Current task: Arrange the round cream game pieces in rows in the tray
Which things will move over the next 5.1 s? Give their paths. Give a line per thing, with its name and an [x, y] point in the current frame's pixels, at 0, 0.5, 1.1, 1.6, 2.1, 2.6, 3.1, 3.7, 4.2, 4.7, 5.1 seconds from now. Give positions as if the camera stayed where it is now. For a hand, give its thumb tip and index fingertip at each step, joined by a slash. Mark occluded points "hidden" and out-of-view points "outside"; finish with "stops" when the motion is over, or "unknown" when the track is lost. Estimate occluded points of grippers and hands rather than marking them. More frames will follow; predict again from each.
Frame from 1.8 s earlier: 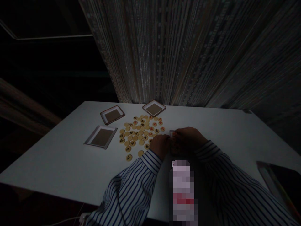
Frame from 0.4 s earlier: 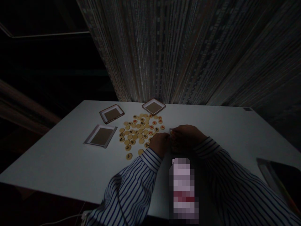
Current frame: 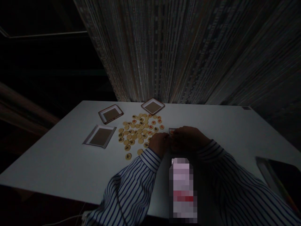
left hand: [168, 138]/[169, 137] [168, 138]/[170, 137] [168, 138]/[169, 137] [168, 138]/[169, 136] [167, 138]/[169, 136] [167, 143]/[170, 140] [170, 149]/[171, 144] [169, 151]/[171, 146] [170, 150]/[171, 146] [164, 144]/[166, 143] [146, 132]/[147, 129]
right hand: [174, 139]/[175, 136] [174, 137]/[175, 136] [175, 136]/[175, 134] [173, 137]/[174, 135] [174, 135]/[173, 133] [194, 141]/[189, 136] [197, 144]/[193, 139] [197, 145]/[193, 140] [197, 145]/[193, 140] [199, 143]/[195, 142] [202, 136]/[199, 137]

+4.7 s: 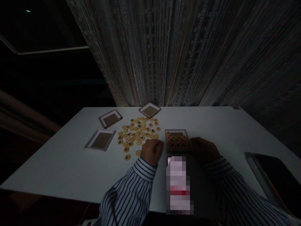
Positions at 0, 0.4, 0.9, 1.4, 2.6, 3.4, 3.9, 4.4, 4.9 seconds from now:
round cream game piece: hidden hidden hidden hidden hidden [149, 122] [152, 124] [152, 123] [161, 119]
left hand: [160, 143]/[162, 143] [143, 133]/[144, 130] [137, 114]/[138, 112] [139, 124]/[142, 122] [137, 126]/[141, 124] [147, 120]/[149, 120] [151, 123]/[153, 122] [150, 121]/[152, 120] [159, 118]/[160, 116]
right hand: [192, 142]/[189, 141] [193, 135]/[191, 135] [176, 124]/[175, 124] [156, 129]/[155, 128] [147, 133]/[149, 133] [150, 126]/[151, 123] [152, 127]/[153, 124] [162, 123]/[162, 118] [178, 117]/[177, 115]

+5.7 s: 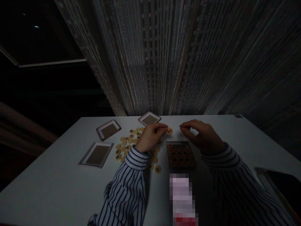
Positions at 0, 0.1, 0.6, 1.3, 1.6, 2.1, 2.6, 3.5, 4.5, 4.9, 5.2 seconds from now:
round cream game piece: [170, 131] [170, 130] [172, 131] [173, 132] [173, 133] [172, 133] [173, 134] [177, 141] [174, 144] hidden hidden
left hand: [168, 130]/[169, 128] [169, 130]/[169, 129] [170, 131]/[172, 130] [172, 133]/[174, 133] [172, 133]/[173, 133] [171, 132]/[171, 132] [171, 133]/[171, 133] [165, 134]/[165, 134] [165, 137]/[165, 137] stops
right hand: [182, 129]/[180, 129] [180, 132]/[178, 130] [177, 135]/[172, 131] [177, 135]/[173, 132] [177, 135]/[171, 133] [175, 138]/[171, 132] [173, 137]/[170, 134] [177, 144]/[176, 142] [175, 145]/[177, 145] stops

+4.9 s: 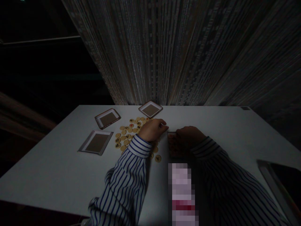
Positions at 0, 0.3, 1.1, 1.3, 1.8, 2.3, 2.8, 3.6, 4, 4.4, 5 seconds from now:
left hand: [168, 128]/[166, 127] [168, 128]/[167, 128] [168, 128]/[167, 128] [168, 128]/[166, 127] [168, 129]/[167, 128] [169, 128]/[166, 128] [168, 128]/[166, 128] [163, 124]/[162, 123] [151, 116]/[152, 116] [149, 116]/[150, 115] [145, 117]/[146, 114]
right hand: [177, 135]/[179, 136] [177, 136]/[179, 136] [177, 137]/[178, 138] [177, 138]/[177, 138] [178, 139]/[177, 138] [177, 139]/[177, 138] [178, 138]/[177, 137] [181, 133]/[179, 131] [185, 127]/[184, 125] [183, 123]/[181, 121] [179, 121]/[176, 118]

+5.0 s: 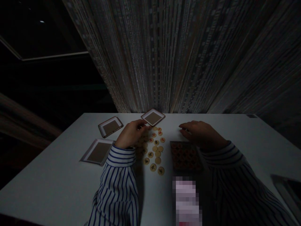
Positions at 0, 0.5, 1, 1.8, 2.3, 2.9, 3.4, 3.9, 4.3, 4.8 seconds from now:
round cream game piece: [159, 129] [159, 129] [159, 129] [159, 129] [159, 129] [159, 129] [160, 124] [168, 125] [175, 130] [179, 134]
left hand: [147, 127]/[148, 124] [144, 126]/[144, 123] [145, 128]/[148, 124] [145, 130]/[148, 125] [146, 129]/[149, 126] [147, 129]/[149, 125] [148, 126]/[150, 122] [158, 124]/[160, 121] [169, 127]/[170, 126] [177, 134]/[178, 132]
right hand: [182, 131]/[179, 128] [183, 131]/[180, 128] [177, 129]/[176, 127] [164, 126]/[165, 126] [158, 130]/[159, 128] [158, 130]/[160, 127] [160, 126]/[161, 124] [168, 128]/[167, 124] [175, 133]/[173, 127] [179, 137]/[177, 131]

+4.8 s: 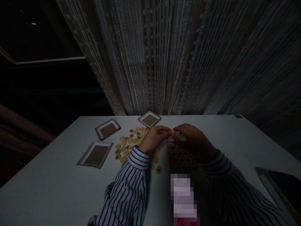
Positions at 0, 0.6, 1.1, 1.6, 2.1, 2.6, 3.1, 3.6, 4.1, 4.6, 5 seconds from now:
round cream game piece: [174, 133] [174, 134] [175, 133] [176, 134] [177, 135] [182, 138] hidden hidden hidden hidden hidden
left hand: [172, 133]/[173, 132] [172, 134]/[173, 132] [173, 133]/[174, 132] [175, 134]/[176, 133] [175, 135]/[176, 134] [170, 135]/[170, 133] [168, 136]/[168, 135] [168, 138]/[167, 137] [165, 136]/[164, 136] stops
right hand: [174, 136]/[172, 131] [175, 138]/[172, 133] [177, 137]/[172, 133] [176, 138]/[173, 133] [178, 138]/[175, 134] [183, 140]/[181, 138] [184, 145]/[184, 144] stops

